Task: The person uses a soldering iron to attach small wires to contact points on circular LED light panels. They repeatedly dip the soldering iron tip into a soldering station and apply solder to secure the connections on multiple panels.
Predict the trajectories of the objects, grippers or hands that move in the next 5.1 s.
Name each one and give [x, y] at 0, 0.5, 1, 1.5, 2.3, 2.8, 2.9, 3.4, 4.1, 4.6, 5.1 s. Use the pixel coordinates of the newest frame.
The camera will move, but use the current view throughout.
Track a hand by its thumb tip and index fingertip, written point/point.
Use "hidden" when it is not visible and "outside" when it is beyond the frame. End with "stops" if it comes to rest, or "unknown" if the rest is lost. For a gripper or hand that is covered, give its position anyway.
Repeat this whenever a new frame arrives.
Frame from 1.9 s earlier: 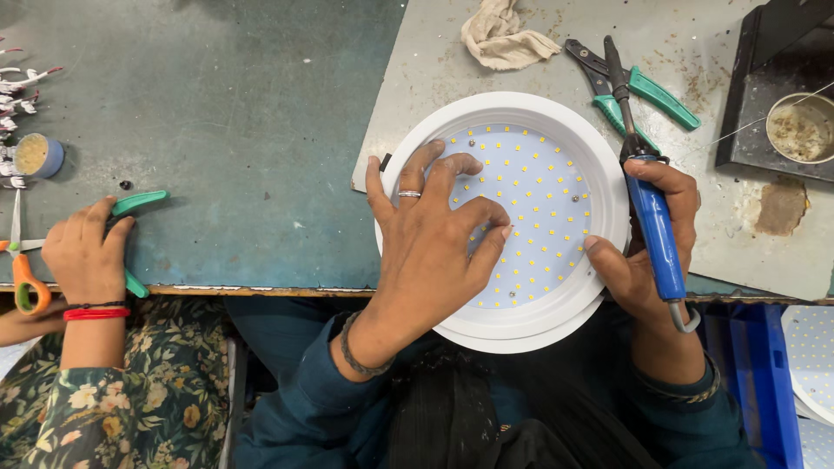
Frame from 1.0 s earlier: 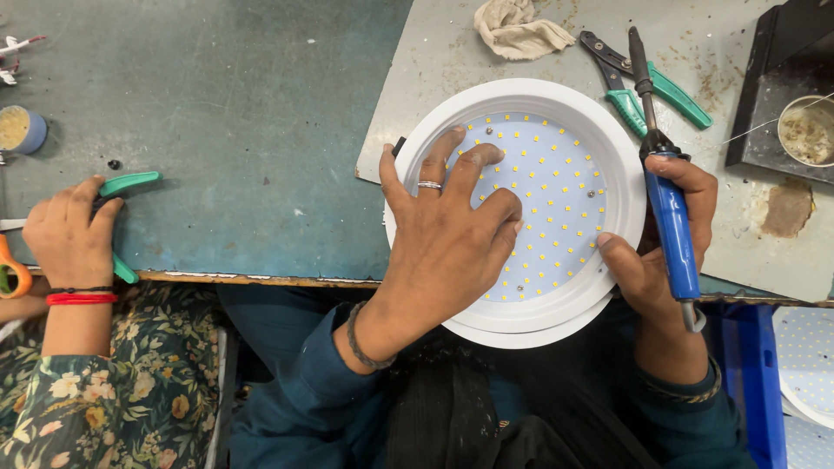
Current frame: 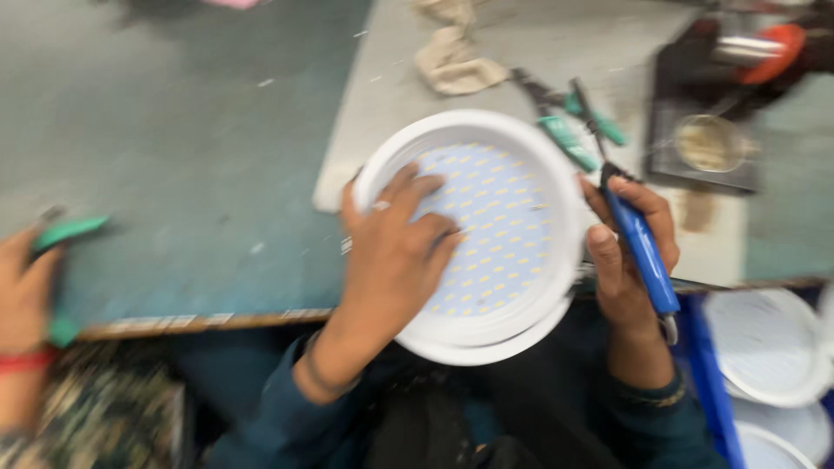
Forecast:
blue soldering iron: [623, 203] outside outside outside [809, 227] [811, 224] [809, 225] [826, 168] outside [748, 245] [694, 240]
left hand: [457, 241]/[451, 234] [470, 243]/[469, 237] [475, 240]/[467, 235] [473, 240]/[467, 239] [476, 240]/[472, 238] [477, 242]/[471, 241] [477, 242]/[473, 240] [477, 240]/[473, 238] [485, 239]/[477, 234] [483, 235]/[479, 234] [481, 232]/[478, 230]
right hand: [596, 226]/[621, 183] outside outside/[833, 229] outside [801, 207]/[796, 206] [806, 202]/[798, 202] [802, 201]/[794, 201] [814, 142]/[792, 154] outside [805, 235]/[777, 237] [716, 222]/[708, 224]

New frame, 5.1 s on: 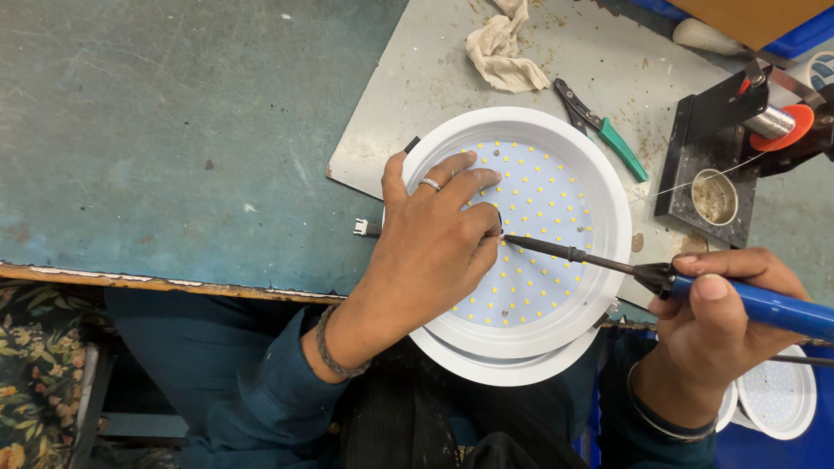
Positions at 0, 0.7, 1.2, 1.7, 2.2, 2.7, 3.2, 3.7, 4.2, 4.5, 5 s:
blue soldering iron: [685, 287] [689, 283] [692, 288] [682, 286] [676, 285] [683, 281] [706, 291] [731, 233] [687, 181] [702, 273] [661, 265]
round white LED panel: [509, 233] [509, 233] [509, 233] [509, 233] [509, 233] [509, 233] [509, 233] [509, 233] [509, 233] [529, 241] [511, 273]
left hand: [491, 238]/[486, 235] [491, 239]/[484, 237] [491, 241]/[483, 242] [493, 242]/[484, 240] [493, 239]/[484, 237] [492, 240]/[483, 239] [490, 236]/[485, 234] [499, 253]/[506, 232] [494, 375]/[462, 318] [429, 278]/[422, 243] [480, 167]/[519, 125]
right hand: [716, 275]/[696, 274] [725, 274]/[702, 273] [718, 280]/[706, 275] [710, 273]/[699, 271] [707, 272]/[700, 269] [718, 271]/[704, 271] [748, 285]/[749, 275] [756, 271]/[760, 213] [687, 209]/[681, 167] [685, 317]/[698, 273] [636, 302]/[647, 269]

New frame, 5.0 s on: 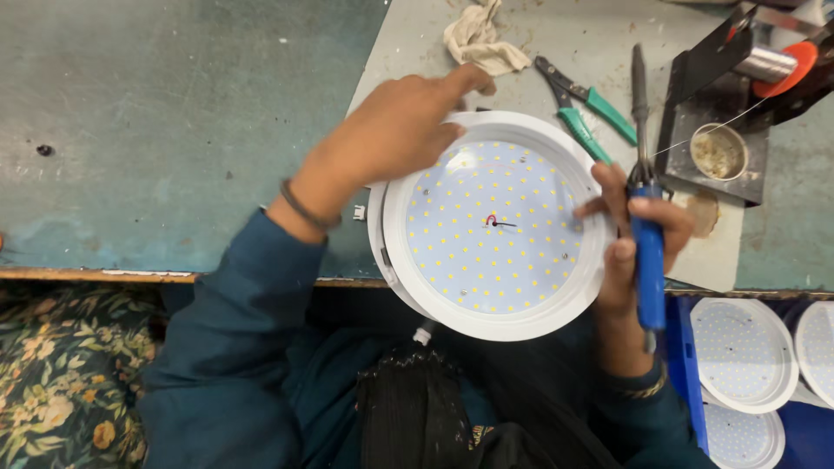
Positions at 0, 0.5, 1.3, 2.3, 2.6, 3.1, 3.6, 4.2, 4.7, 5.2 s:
blue soldering iron: [645, 202] [639, 222] [644, 224] [656, 226] [711, 238] [685, 291] [752, 274] [707, 284] [695, 280] [711, 286]
round white LED panel: [496, 225] [500, 220] [508, 217] [518, 214] [517, 221] [499, 241] [488, 237] stops
left hand: [463, 130]/[494, 83] [500, 231]/[501, 229] [503, 235]/[506, 226] [499, 228]/[485, 231] [494, 232]/[486, 235] [482, 239]/[483, 241] [481, 241]/[485, 242] [491, 232]/[490, 232] stops
right hand: [617, 241]/[635, 209] [599, 253]/[630, 231] [603, 254]/[635, 235] [613, 253]/[647, 234] [700, 294]/[733, 240] [711, 354]/[697, 290] [802, 319]/[770, 251] [747, 277]/[719, 279] [732, 272]/[712, 270] [745, 282]/[731, 270]

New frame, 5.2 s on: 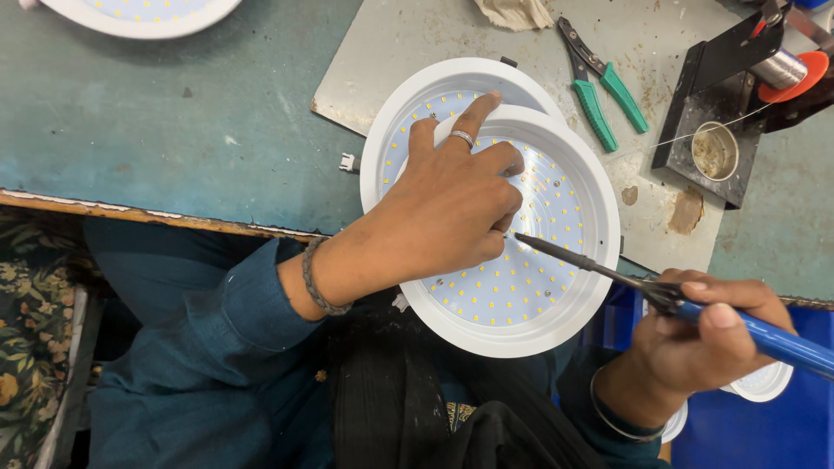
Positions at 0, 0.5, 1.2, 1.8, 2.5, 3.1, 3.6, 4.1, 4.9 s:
blue soldering iron: [688, 309] [683, 303] [697, 305] [679, 301] [681, 301] [705, 305] [674, 326] [627, 302] [589, 255]
round white LED panel: [502, 232] [502, 232] [502, 232] [502, 232] [502, 232] [502, 232] [525, 244] outside outside
round white LED panel: [473, 175] [473, 175] [473, 175] [473, 175] [473, 175] [473, 175] [473, 175] [473, 175] [484, 202]
left hand: [489, 225]/[488, 228] [496, 227]/[495, 224] [499, 226]/[501, 218] [497, 224]/[496, 219] [497, 220]/[493, 221] [494, 223]/[490, 222] [487, 113]/[489, 92] outside [441, 194]/[453, 169]
right hand: [724, 312]/[707, 296] [724, 306]/[697, 297] [735, 309]/[706, 301] [721, 306]/[698, 297] [725, 304]/[700, 296] [752, 329]/[723, 291] [658, 386]/[703, 343] [616, 353]/[654, 307] [567, 292]/[589, 253]

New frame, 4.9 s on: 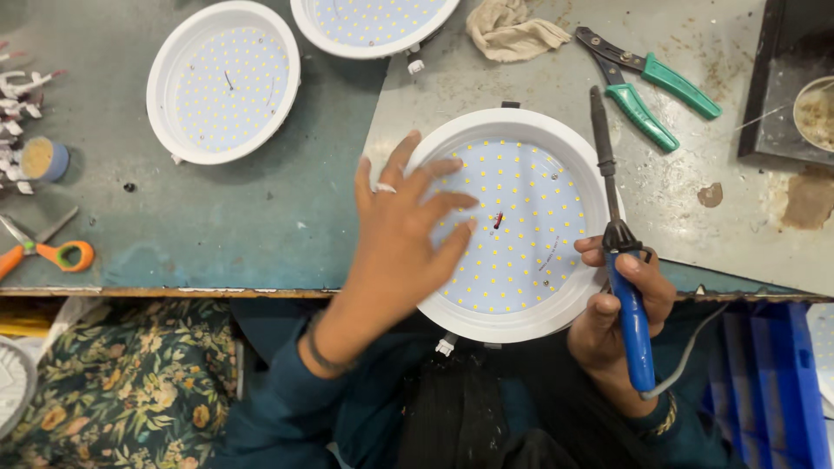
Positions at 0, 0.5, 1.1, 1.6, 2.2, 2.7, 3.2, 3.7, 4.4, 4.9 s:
blue soldering iron: [623, 261] [643, 258] [664, 192] [655, 167] [642, 170] [645, 168] [644, 171] [624, 131] stops
left hand: [461, 228]/[464, 206] [474, 242]/[473, 211] [486, 255]/[482, 203] [492, 240]/[487, 204] [507, 255]/[506, 222] [498, 241]/[503, 236] [489, 234]/[497, 225] [500, 243]/[500, 238] stops
right hand: [600, 302]/[628, 258] [621, 302]/[648, 259] [591, 249]/[652, 204] [598, 236]/[645, 176] [589, 241]/[632, 179] [591, 236]/[635, 177] [585, 229]/[630, 159] [599, 210]/[610, 139] [592, 205]/[597, 129] [597, 205]/[602, 134]

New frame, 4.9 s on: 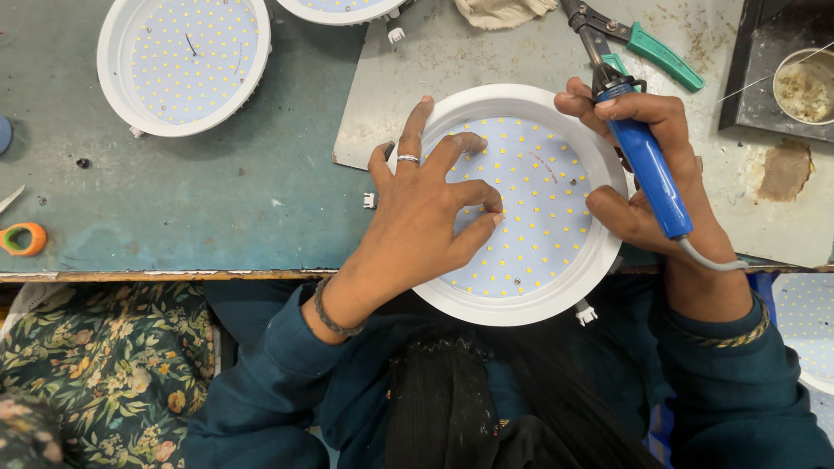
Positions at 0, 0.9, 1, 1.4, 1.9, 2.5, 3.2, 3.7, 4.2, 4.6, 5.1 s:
blue soldering iron: [618, 104] [618, 105] [617, 106] [622, 102] [622, 102] [702, 138] [799, 242] [696, 279] [677, 277] [720, 269] [705, 266]
left hand: [491, 225]/[488, 219] [493, 225]/[489, 219] [493, 226]/[489, 219] [491, 226]/[486, 221] [486, 221]/[487, 216] [484, 219]/[481, 219] [477, 225]/[484, 219] [478, 222]/[484, 220] stops
right hand: [594, 182]/[601, 106] [599, 184]/[603, 112] [598, 187]/[605, 113] [596, 182]/[608, 111] [594, 184]/[612, 110] [607, 205]/[674, 149] outside [728, 269]/[776, 252] [701, 264]/[759, 240] [765, 257]/[805, 245] [743, 257]/[771, 244]

